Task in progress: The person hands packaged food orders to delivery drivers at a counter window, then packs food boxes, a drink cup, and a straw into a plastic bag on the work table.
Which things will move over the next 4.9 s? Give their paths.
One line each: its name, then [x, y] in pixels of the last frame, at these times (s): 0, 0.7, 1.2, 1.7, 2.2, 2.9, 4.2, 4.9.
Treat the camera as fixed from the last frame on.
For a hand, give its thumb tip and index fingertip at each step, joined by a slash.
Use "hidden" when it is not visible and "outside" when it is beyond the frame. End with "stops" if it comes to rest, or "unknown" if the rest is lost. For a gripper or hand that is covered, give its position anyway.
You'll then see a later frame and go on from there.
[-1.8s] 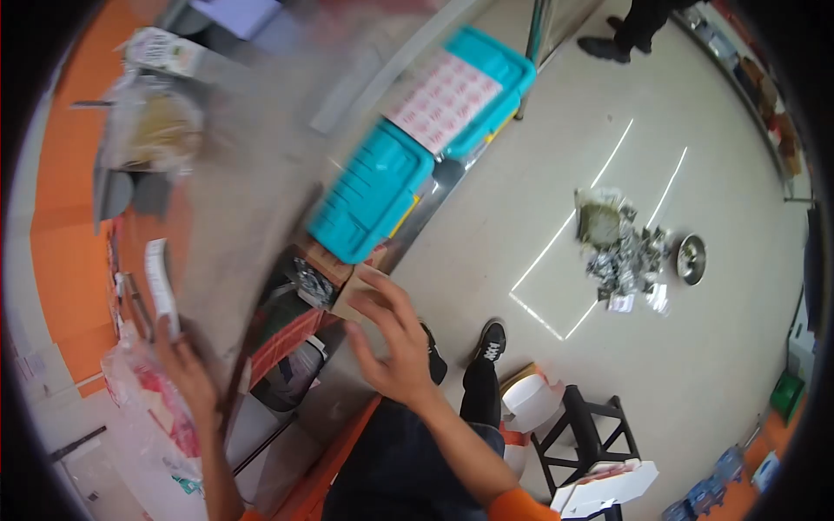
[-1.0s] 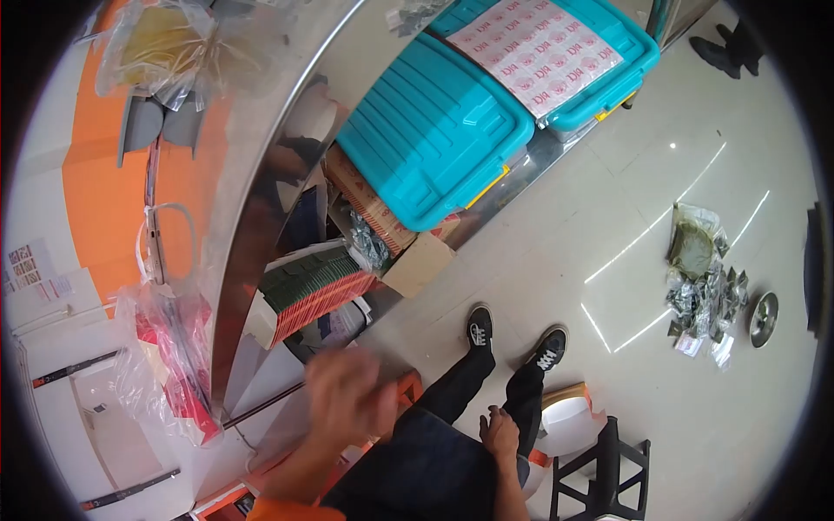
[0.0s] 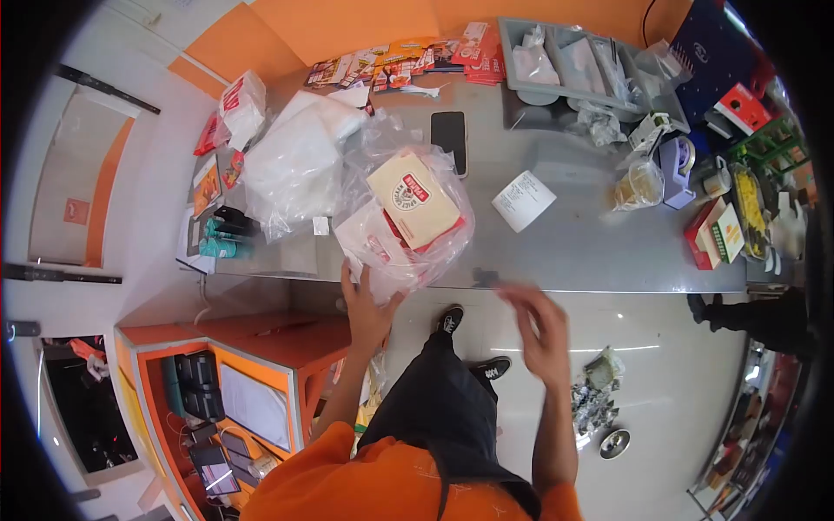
clear plastic carrier bag: [404, 228] [409, 236] [410, 230] [411, 226] [411, 218] [397, 228] [375, 227] [373, 242]
red and cream chicken box: [369, 241] [381, 246] [375, 240] [367, 222] [362, 222] [356, 222] [356, 222] hidden
red and cream chicken box: [413, 199] [416, 180] [414, 203] [422, 207] [422, 207] [422, 207] hidden hidden
red and cream chicken box: [705, 237] [705, 237] [705, 237] [705, 237] [707, 236] [685, 265] [380, 248] [338, 225]
small white box with yellow lettering: [728, 233] [728, 233] [728, 233] [728, 233] [728, 240] [691, 290] [380, 205] [367, 193]
left hand: [404, 294]/[367, 262] [397, 293]/[349, 262] [389, 278]/[343, 247] [424, 220]/[379, 175] [534, 183]/[522, 155] [689, 285]/[671, 253] [307, 232]/[296, 211] [308, 256]/[288, 239]
right hand: [519, 302]/[507, 292] [409, 197]/[435, 143] [410, 243]/[417, 195] [626, 231]/[636, 228] [723, 233]/[726, 251] [697, 296]/[684, 293] [358, 198]/[363, 194] [368, 177]/[387, 154]

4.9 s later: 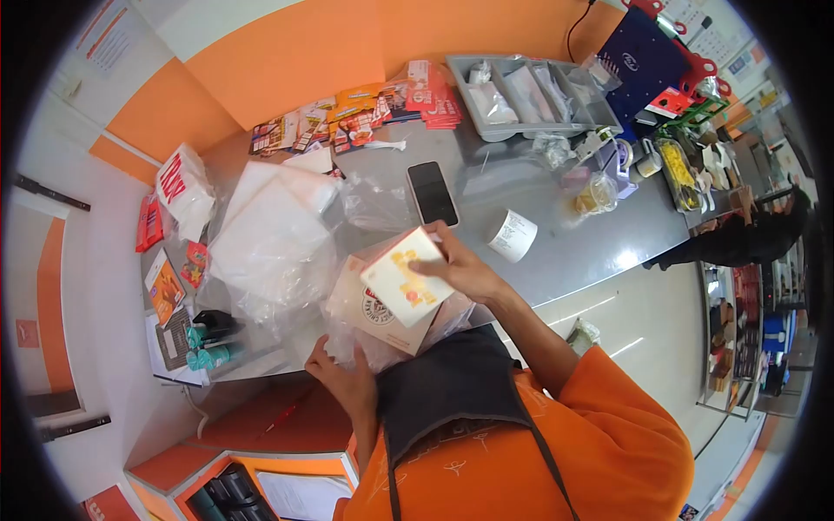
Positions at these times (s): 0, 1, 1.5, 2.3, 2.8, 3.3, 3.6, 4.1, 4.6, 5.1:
clear plastic carrier bag: [391, 310] [410, 313] [404, 318] [406, 300] [401, 294] [394, 300] [376, 296] [363, 304] [405, 294] [409, 288]
red and cream chicken box: [378, 310] [385, 318] [366, 321] [390, 306] [394, 295] [378, 293] stops
small white box with yellow lettering: [409, 275] [411, 249] [402, 270] [455, 289] [456, 275] stops
white paper receipt: [513, 236] [513, 236] [513, 236] hidden hidden [553, 193] [497, 218] [373, 275] hidden hidden
left hand: [355, 349]/[326, 339] [426, 376]/[427, 366] [428, 331]/[415, 310] [335, 360]/[337, 352] [277, 374]/[274, 359] [293, 381]/[257, 347] [292, 362]/[266, 328] [293, 427]/[202, 353] [406, 271]/[394, 249] [404, 264]/[399, 247]
right hand: [413, 262]/[414, 231] [414, 239]/[416, 207] [409, 262]/[409, 239] [523, 282]/[536, 252] [546, 281]/[552, 249] [560, 189]/[573, 163] [366, 324]/[355, 327] [484, 217]/[468, 184] [349, 285]/[322, 250] [389, 301]/[375, 249]

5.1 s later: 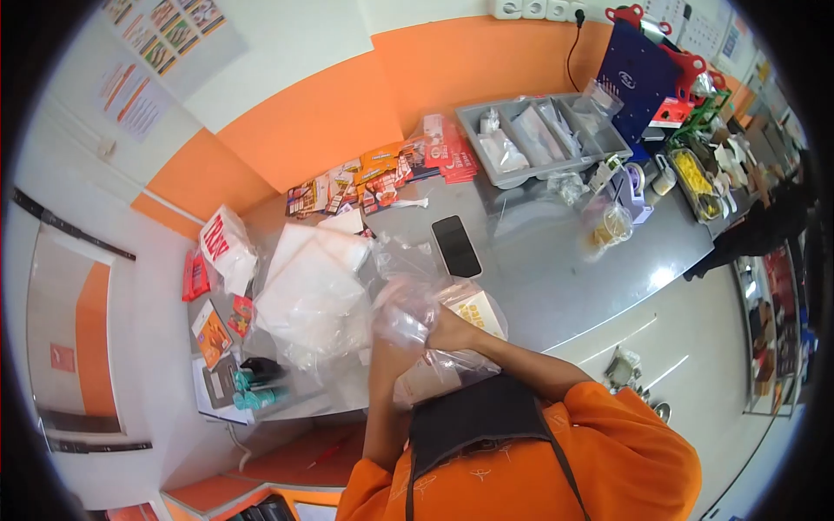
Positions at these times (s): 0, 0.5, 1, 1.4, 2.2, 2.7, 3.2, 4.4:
clear plastic carrier bag: [437, 336] [430, 339] [450, 327] [454, 325] [508, 294] [549, 284] [555, 266] [554, 247]
red and cream chicken box: [425, 378] [425, 378] [425, 378] [461, 344] [524, 279] [566, 306] [531, 254] [512, 261]
small white box with yellow lettering: [477, 317] [477, 317] [477, 317] [477, 317] [520, 273] [545, 245] [578, 284] [577, 267]
white paper receipt: hidden hidden hidden hidden [500, 312] hidden hidden [536, 243]
left hand: [424, 318]/[419, 303] [445, 366]/[427, 337] [454, 354]/[449, 329] [443, 350]/[446, 336] [482, 302]/[479, 302] [550, 256]/[547, 251] [554, 272]/[551, 266] [557, 268]/[556, 251]
right hand: [415, 349]/[401, 304] [420, 363]/[380, 345] [423, 361]/[384, 334] [417, 350]/[387, 306] [568, 310]/[577, 315] [570, 248]/[566, 238] [612, 222]/[613, 220] [589, 103]/[587, 98]

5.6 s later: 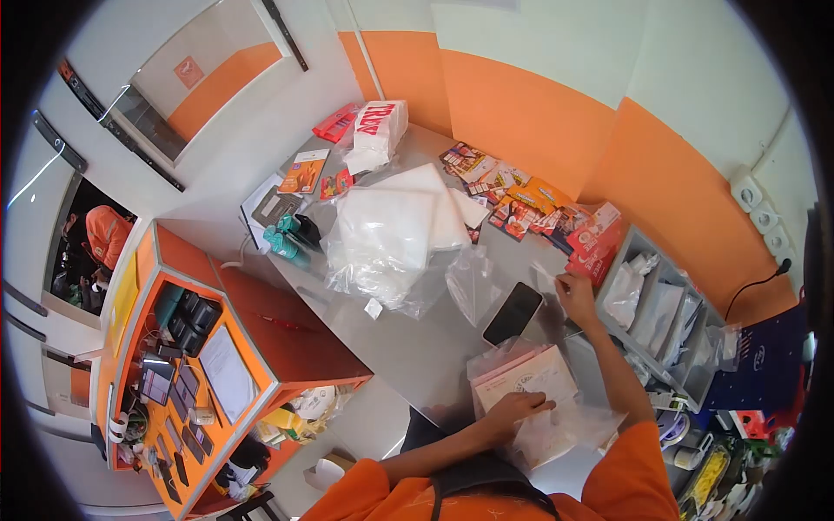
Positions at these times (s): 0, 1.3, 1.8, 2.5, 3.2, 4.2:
clear plastic carrier bag: [534, 404] [563, 422] [555, 422] [557, 426] [563, 414] [557, 412]
bundle of white zip ties: [547, 275] hidden [624, 383] stops
thin white zip tie: hidden [616, 442] [573, 422] [556, 415] [548, 415] [547, 417]
left hand: [530, 423]/[552, 402] [548, 417]/[588, 394] [531, 421]/[563, 404] [537, 419]/[544, 416] [562, 406]/[551, 395] [557, 403]/[550, 391]
right hand: [559, 284]/[558, 281] [618, 445]/[618, 444] [574, 429]/[579, 424] [558, 432]/[563, 420] [525, 435]/[537, 422] [548, 427]/[546, 423]

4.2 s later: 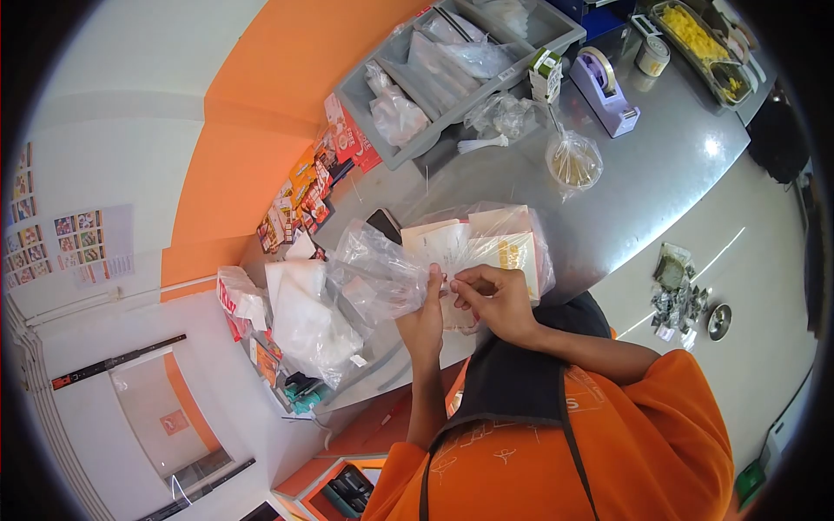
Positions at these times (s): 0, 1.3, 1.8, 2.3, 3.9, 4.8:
clear plastic carrier bag: [450, 267] [449, 265] [448, 266] [444, 266] [509, 270] [445, 271]
left hand: [433, 268]/[425, 266] [436, 269]/[430, 269] [445, 280]/[444, 287] [430, 266]/[428, 265] [388, 285]/[385, 266] [445, 297]/[409, 255]
right hand: [457, 288]/[457, 285] [462, 293]/[461, 288] [451, 280]/[449, 277] [472, 292]/[471, 295] [426, 295]/[402, 273] [430, 274]/[426, 249]

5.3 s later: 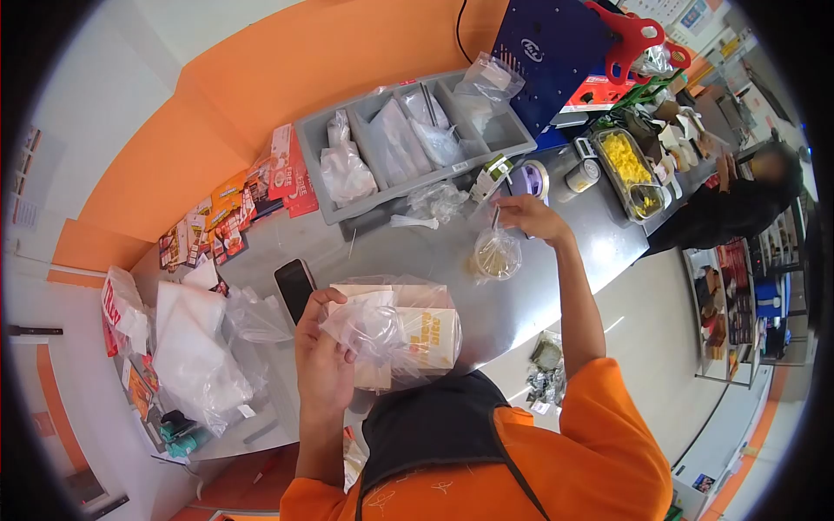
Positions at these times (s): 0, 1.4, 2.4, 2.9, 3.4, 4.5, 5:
clear plastic carrier bag: [388, 335] [415, 331] [390, 333] [390, 322] [391, 320] [394, 338] [392, 352]
small white box with yellow lettering: [426, 336] [426, 336] hidden hidden hidden [434, 343] [432, 352]
drink cup in clear bag with straw: [495, 254] [505, 254] [474, 274] [475, 271] [477, 278] [464, 282] [444, 312]
left hand: [344, 318]/[340, 301] [483, 304]/[473, 287] [472, 288]/[467, 275] [465, 279]/[474, 263] [466, 265]/[464, 255] [402, 322]/[360, 273] [357, 349]/[326, 332]
right hand: [499, 213]/[495, 210] [539, 234]/[539, 232] [482, 234]/[485, 234] [476, 238]/[479, 235] [483, 269]/[481, 257] [493, 264]/[466, 267] [473, 330]/[444, 318]

